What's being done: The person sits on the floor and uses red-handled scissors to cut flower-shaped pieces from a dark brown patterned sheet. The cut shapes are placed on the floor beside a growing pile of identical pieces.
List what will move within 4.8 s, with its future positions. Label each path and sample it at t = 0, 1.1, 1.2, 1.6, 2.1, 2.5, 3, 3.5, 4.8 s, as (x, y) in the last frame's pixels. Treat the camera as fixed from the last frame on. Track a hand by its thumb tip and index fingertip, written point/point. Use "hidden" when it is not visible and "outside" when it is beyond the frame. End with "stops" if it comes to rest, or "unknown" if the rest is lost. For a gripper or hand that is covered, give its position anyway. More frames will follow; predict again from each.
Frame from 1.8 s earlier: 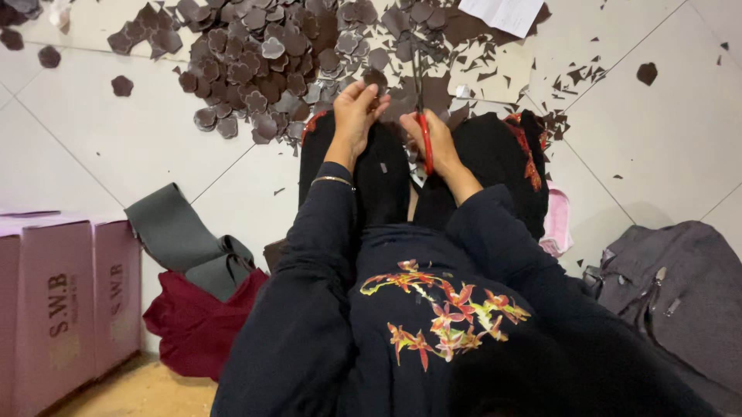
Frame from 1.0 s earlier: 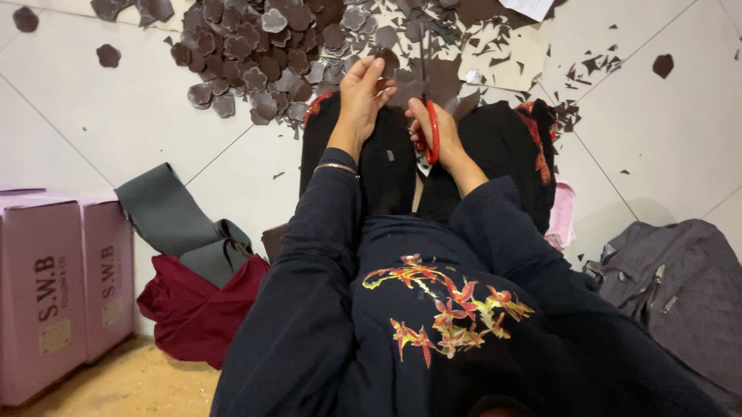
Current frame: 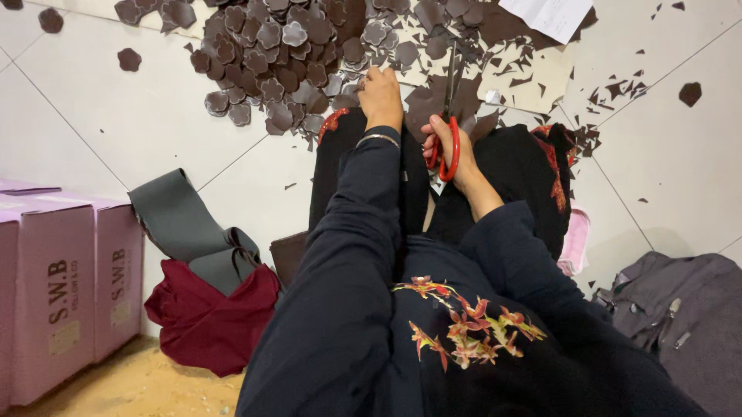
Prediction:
red-handled scissors: (448, 116) (468, 98) (473, 96) (486, 98) (480, 95) (471, 97) (462, 96) (440, 99) (437, 101)
small brown flower cutout: hidden (419, 70) (439, 98) (437, 100) (431, 101) (428, 94) (428, 95) (413, 69) (415, 68)
left hand: (387, 78)/(383, 71) (415, 79)/(413, 68) (431, 104)/(433, 95) (417, 99)/(424, 78) (419, 90)/(421, 80) (423, 98)/(421, 76) (427, 97)/(435, 80) (409, 74)/(406, 42) (411, 74)/(408, 44)
right hand: (436, 118)/(426, 130) (443, 107)/(436, 106) (448, 105)/(442, 102) (457, 107)/(457, 99) (443, 108)/(449, 102) (435, 111)/(441, 110) (432, 109)/(434, 111) (435, 104)/(421, 115) (445, 100)/(424, 126)

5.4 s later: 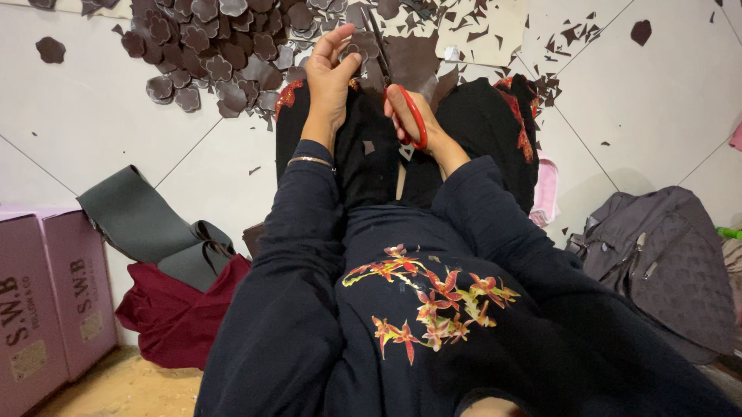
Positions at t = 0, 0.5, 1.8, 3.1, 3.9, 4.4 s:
red-handled scissors: (390, 81) (391, 79) (414, 68) (389, 78) stops
small brown flower cutout: (362, 49) (352, 49) (378, 71) (364, 43) stops
left hand: (357, 56)/(351, 27) (353, 54)/(345, 22) (384, 76)/(388, 57) (367, 45)/(360, 43) stops
right hand: (396, 85)/(391, 115) (397, 83)/(396, 119) (396, 85)/(397, 89) (391, 84)/(380, 100) (398, 81)/(390, 110) (389, 84)/(376, 105)

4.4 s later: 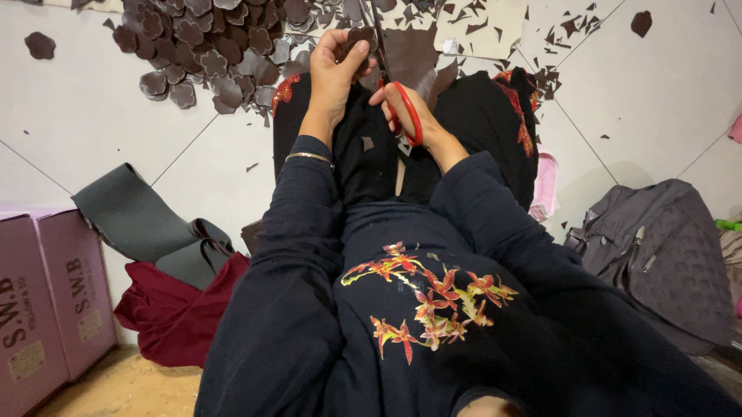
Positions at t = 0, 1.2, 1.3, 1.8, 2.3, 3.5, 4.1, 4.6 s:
red-handled scissors: (386, 79) (414, 65) (418, 64) (423, 64) (425, 106) (483, 125) (450, 168) (446, 166)
dark brown flower-patterned sheet: (407, 56) (407, 56) (407, 56) (398, 61) (414, 50) (377, 76) (372, 73) (381, 83)
left hand: (363, 43)/(358, 40) outside (357, 18)/outside (377, 90)/(375, 73) (385, 99)/(404, 75) (387, 136)/(390, 136) (385, 136)/(374, 175) (394, 150)/(384, 184)
right hand: (390, 84)/(376, 104) (421, 64)/(392, 92) (424, 64)/(395, 91) (425, 64)/(399, 91) (402, 101)/(399, 93) (450, 164)/(446, 126) (452, 209)/(425, 170) (457, 203)/(420, 171)

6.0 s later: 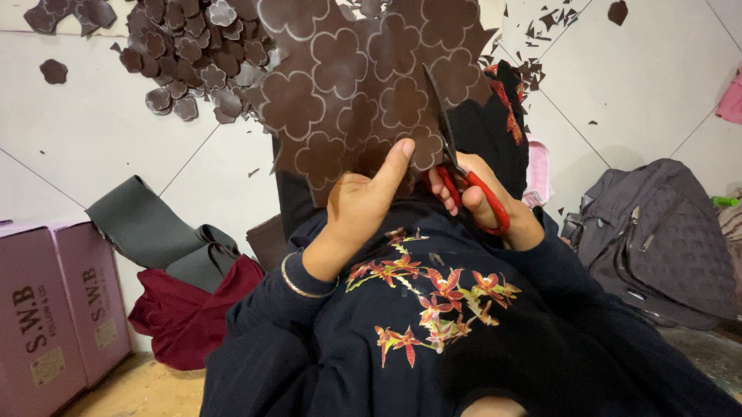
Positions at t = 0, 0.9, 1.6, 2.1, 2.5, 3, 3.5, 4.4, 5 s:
red-handled scissors: (452, 162) (452, 171) (457, 178) (467, 184) (470, 182) (470, 181) (475, 168) (476, 144) (476, 135)
dark brown flower-patterned sheet: (369, 88) (369, 93) (376, 96) (385, 101) (391, 108) (389, 110) (391, 111) (379, 111) (373, 107)
left hand: (409, 172)/(411, 156) (410, 154)/(414, 175) (421, 167)/(426, 183) (430, 170)/(438, 185) (434, 175)/(441, 181) (435, 179)/(443, 189) (437, 182)/(444, 178) (430, 185)/(434, 182) (413, 202)/(421, 177)
right hand: (483, 196)/(436, 183) (475, 200)/(441, 194) (479, 197)/(434, 187) (487, 193)/(434, 189) (488, 189)/(432, 184) (489, 190)/(438, 192) (493, 183)/(429, 172) (500, 176)/(456, 172) (501, 176)/(465, 169)

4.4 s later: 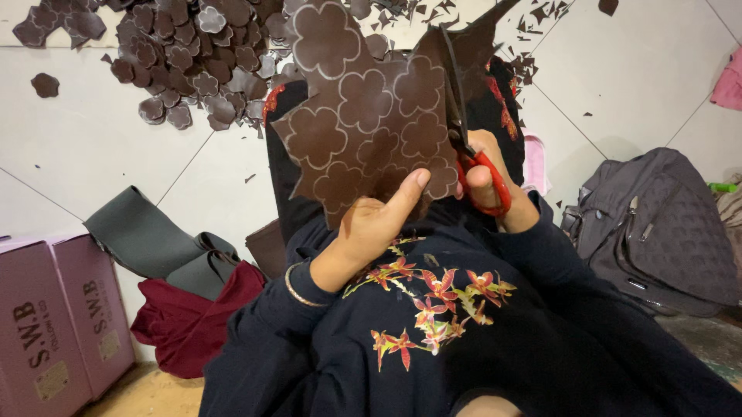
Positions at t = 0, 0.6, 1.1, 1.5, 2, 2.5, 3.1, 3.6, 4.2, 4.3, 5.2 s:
red-handled scissors: (463, 145) (463, 136) (468, 133) (467, 138) (471, 138) (477, 118) (511, 114) (576, 83) (496, 109) (495, 109) (502, 115)
dark brown flower-patterned sheet: (366, 116) (360, 112) (359, 115) (363, 117) (352, 111) (326, 91) (370, 96) (401, 116) (429, 87) (424, 90) (418, 118)
brown patterned sheet offcut: (475, 52) (464, 49) (475, 66) (479, 62) (465, 59) hidden hidden hidden hidden hidden (374, 53)
left hand: (420, 187)/(425, 184) (404, 204)/(411, 179) (392, 206)/(401, 190) (388, 206)/(401, 190) (380, 202)/(383, 196) (372, 161)/(344, 197) (404, 189)/(401, 139) (349, 156)/(367, 144) (400, 156)/(402, 161) (388, 165)/(397, 151) (354, 196)/(384, 130)
right hand: (486, 177)/(446, 173) (487, 177)/(455, 170) (502, 183)/(452, 167) (491, 174)/(459, 169) (508, 178)/(471, 176) (502, 163)/(448, 147) (466, 137)/(470, 136) (522, 98)/(523, 93) (447, 151)/(463, 121) (448, 145)/(462, 121) (456, 145)/(467, 131)

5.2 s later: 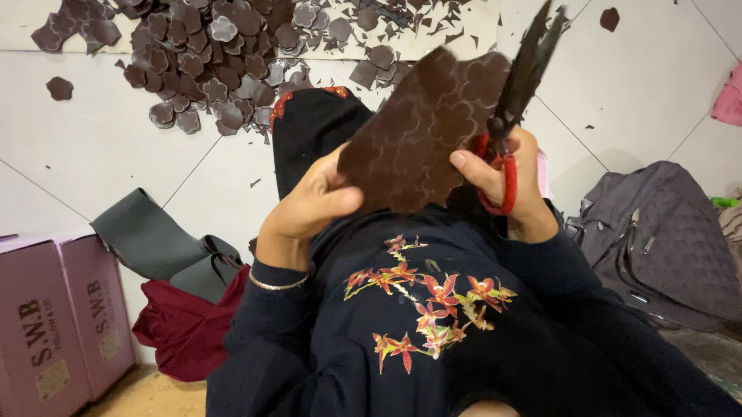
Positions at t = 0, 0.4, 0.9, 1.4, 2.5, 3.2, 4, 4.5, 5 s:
red-handled scissors: (502, 127) (524, 117) (467, 176) (456, 188) (471, 191) (480, 195) (472, 183) (476, 180) (478, 185)
dark brown flower-patterned sheet: (420, 130) (369, 98) (328, 81) (380, 86) (414, 88) (435, 106) (436, 104) (440, 108) (446, 109)
left hand: (357, 204)/(387, 140) (376, 154)/(382, 130) (379, 157)/(366, 119) (408, 168)/(403, 148) (424, 179)/(423, 150) (428, 193)/(430, 154) (424, 154)/(414, 114) (425, 163)/(422, 108) (432, 168)/(429, 99)
right hand: (457, 156)/(468, 143) (482, 141)/(474, 116) (468, 212)/(443, 173) (470, 239)/(440, 192) (499, 236)/(467, 206) (508, 238)/(485, 204) (488, 227)/(456, 191) (506, 230)/(482, 201) (517, 229)/(467, 205)

